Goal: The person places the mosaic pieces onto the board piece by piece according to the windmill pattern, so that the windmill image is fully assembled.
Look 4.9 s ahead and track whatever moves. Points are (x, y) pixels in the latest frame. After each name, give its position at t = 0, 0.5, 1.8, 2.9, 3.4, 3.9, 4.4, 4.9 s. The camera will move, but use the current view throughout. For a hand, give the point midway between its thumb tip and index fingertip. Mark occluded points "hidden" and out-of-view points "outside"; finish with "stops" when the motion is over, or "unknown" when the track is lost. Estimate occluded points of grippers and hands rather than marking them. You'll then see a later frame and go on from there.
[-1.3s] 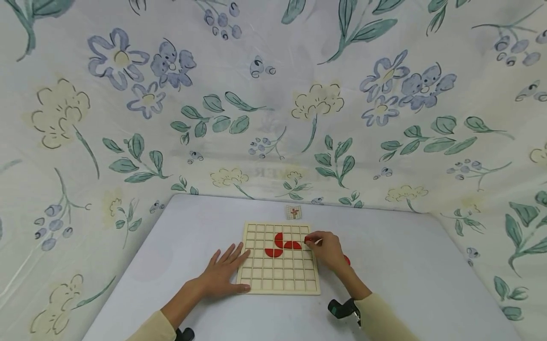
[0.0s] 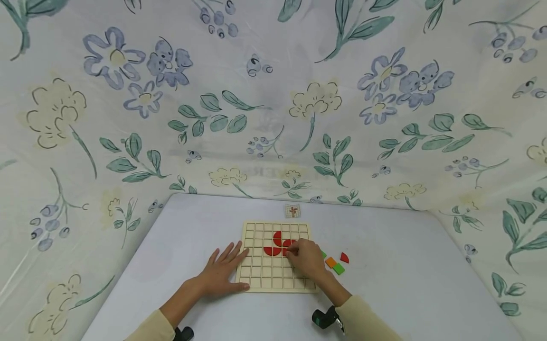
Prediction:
red quarter-circle tile: (344, 258) (344, 258) (343, 253) (298, 252) (287, 264) stops
right hand: (282, 252) (302, 250) (336, 256) (293, 252) (282, 261) stops

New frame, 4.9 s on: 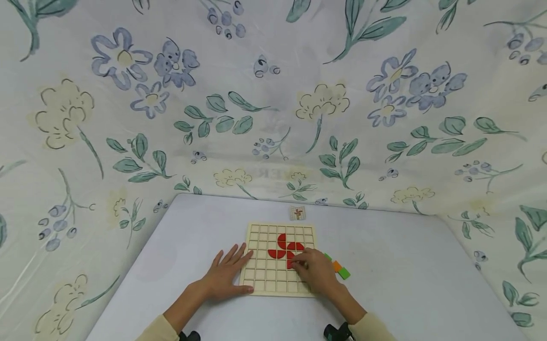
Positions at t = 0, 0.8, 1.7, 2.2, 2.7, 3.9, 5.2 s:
green square tile: (344, 273) hidden (350, 273) (346, 274) (302, 265) (281, 264) (281, 263)
right hand: (285, 265) (308, 263) (338, 276) (337, 276) (296, 269) (274, 266) (325, 269)

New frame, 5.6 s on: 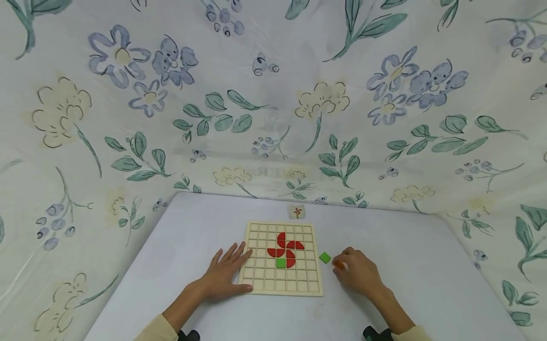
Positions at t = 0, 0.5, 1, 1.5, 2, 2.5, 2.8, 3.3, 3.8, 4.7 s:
orange square tile: (339, 265) (335, 267) (303, 269) (280, 278) (280, 284) (282, 274) stops
right hand: (328, 269) (327, 269) (296, 273) (274, 281) (274, 286) (276, 278) (274, 278) (277, 276) (298, 269) (320, 260)

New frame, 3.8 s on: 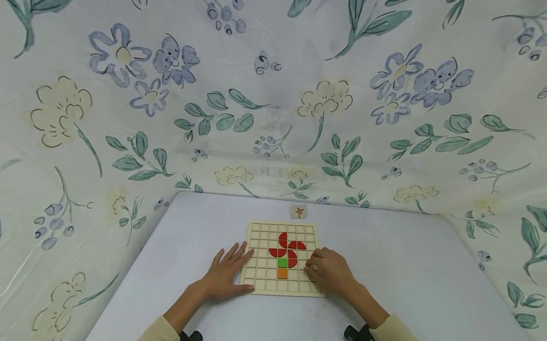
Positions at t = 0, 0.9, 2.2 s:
right hand: (300, 269) (322, 261) unknown

